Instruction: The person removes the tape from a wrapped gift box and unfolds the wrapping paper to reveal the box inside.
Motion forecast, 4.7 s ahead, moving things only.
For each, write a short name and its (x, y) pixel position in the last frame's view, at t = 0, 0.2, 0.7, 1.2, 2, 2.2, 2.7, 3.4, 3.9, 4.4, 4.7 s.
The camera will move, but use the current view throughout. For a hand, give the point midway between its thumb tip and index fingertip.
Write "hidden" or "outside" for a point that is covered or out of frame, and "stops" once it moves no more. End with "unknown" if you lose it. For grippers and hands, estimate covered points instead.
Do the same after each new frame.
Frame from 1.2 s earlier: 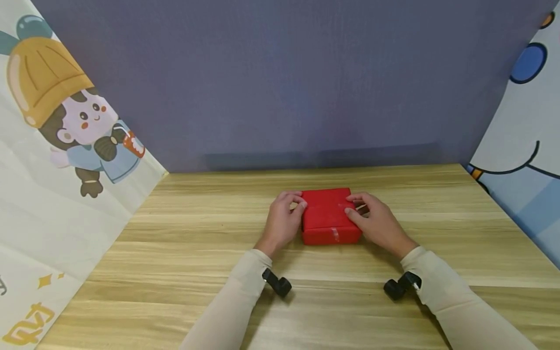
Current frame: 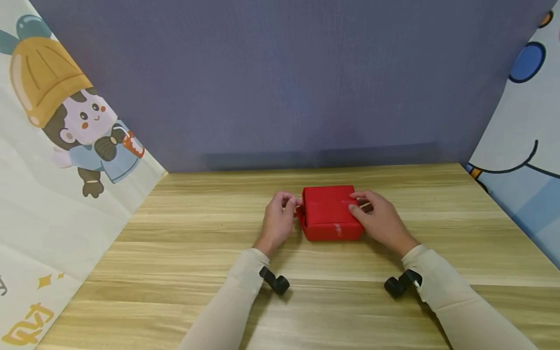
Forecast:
clear tape strip: (345, 201) (345, 201) (345, 201) hidden hidden hidden hidden (348, 203) (355, 199) (359, 201) (361, 202)
left hand: (298, 201) (297, 200) (299, 204) (312, 212) (314, 215) stops
right hand: (353, 202) (354, 202) (354, 202) (352, 202) (350, 204) (350, 205) (350, 206) (351, 205) (360, 197) (368, 195) (370, 195)

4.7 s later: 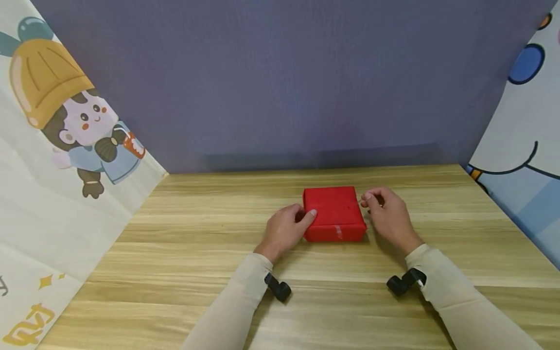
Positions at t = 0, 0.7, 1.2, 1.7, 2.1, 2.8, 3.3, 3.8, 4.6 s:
clear tape strip: (361, 202) (366, 203) (372, 208) (377, 212) (334, 180) stops
left hand: (314, 217) (314, 217) (314, 218) (313, 217) (315, 204) (316, 210) (316, 212) stops
right hand: (370, 196) (375, 198) (380, 200) (387, 199) (391, 199) (383, 199) (377, 200) (373, 198) (366, 195)

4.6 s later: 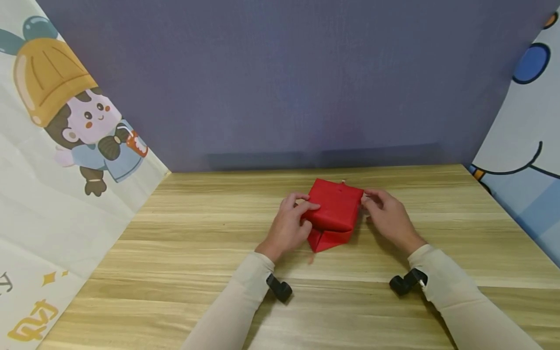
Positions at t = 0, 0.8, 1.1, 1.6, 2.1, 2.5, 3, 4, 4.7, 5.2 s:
left hand: (315, 214) (314, 217) (315, 218) (315, 219) (315, 219) (315, 219) (316, 219) (324, 218) (315, 212) (310, 204)
right hand: (368, 195) (359, 197) (354, 202) (353, 206) (356, 208) (358, 213) (354, 217) (356, 212) stops

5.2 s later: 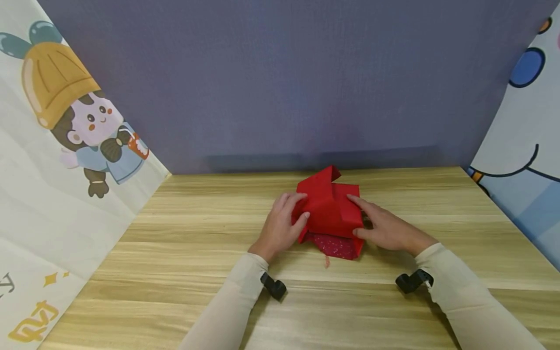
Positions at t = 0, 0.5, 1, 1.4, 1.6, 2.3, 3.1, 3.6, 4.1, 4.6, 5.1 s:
red wrapping paper: (329, 213) (329, 213) (330, 213) (326, 214) (322, 215) (308, 216) (309, 220) stops
left hand: (310, 205) (312, 205) (317, 208) (298, 200) (286, 196) (268, 214) (288, 229) (296, 216) (304, 218) (306, 219) (310, 221)
right hand: (355, 214) (355, 213) (356, 213) (356, 213) (356, 213) (356, 213) (358, 213) (358, 214) (356, 215) (343, 220) (341, 215)

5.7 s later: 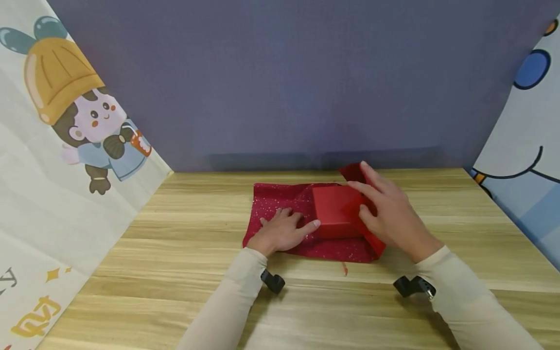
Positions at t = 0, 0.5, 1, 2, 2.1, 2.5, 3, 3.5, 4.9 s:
red wrapping paper: (313, 222) (318, 221) (329, 224) (343, 227) (343, 227) (343, 227) (343, 227) (342, 227) (345, 234)
left hand: (312, 221) (313, 222) (312, 236) (311, 238) (311, 237) (306, 234) (287, 226) (283, 224) (279, 227)
right hand: (359, 196) (382, 190) (411, 201) (412, 228) (412, 230) (405, 230) (407, 235) stops

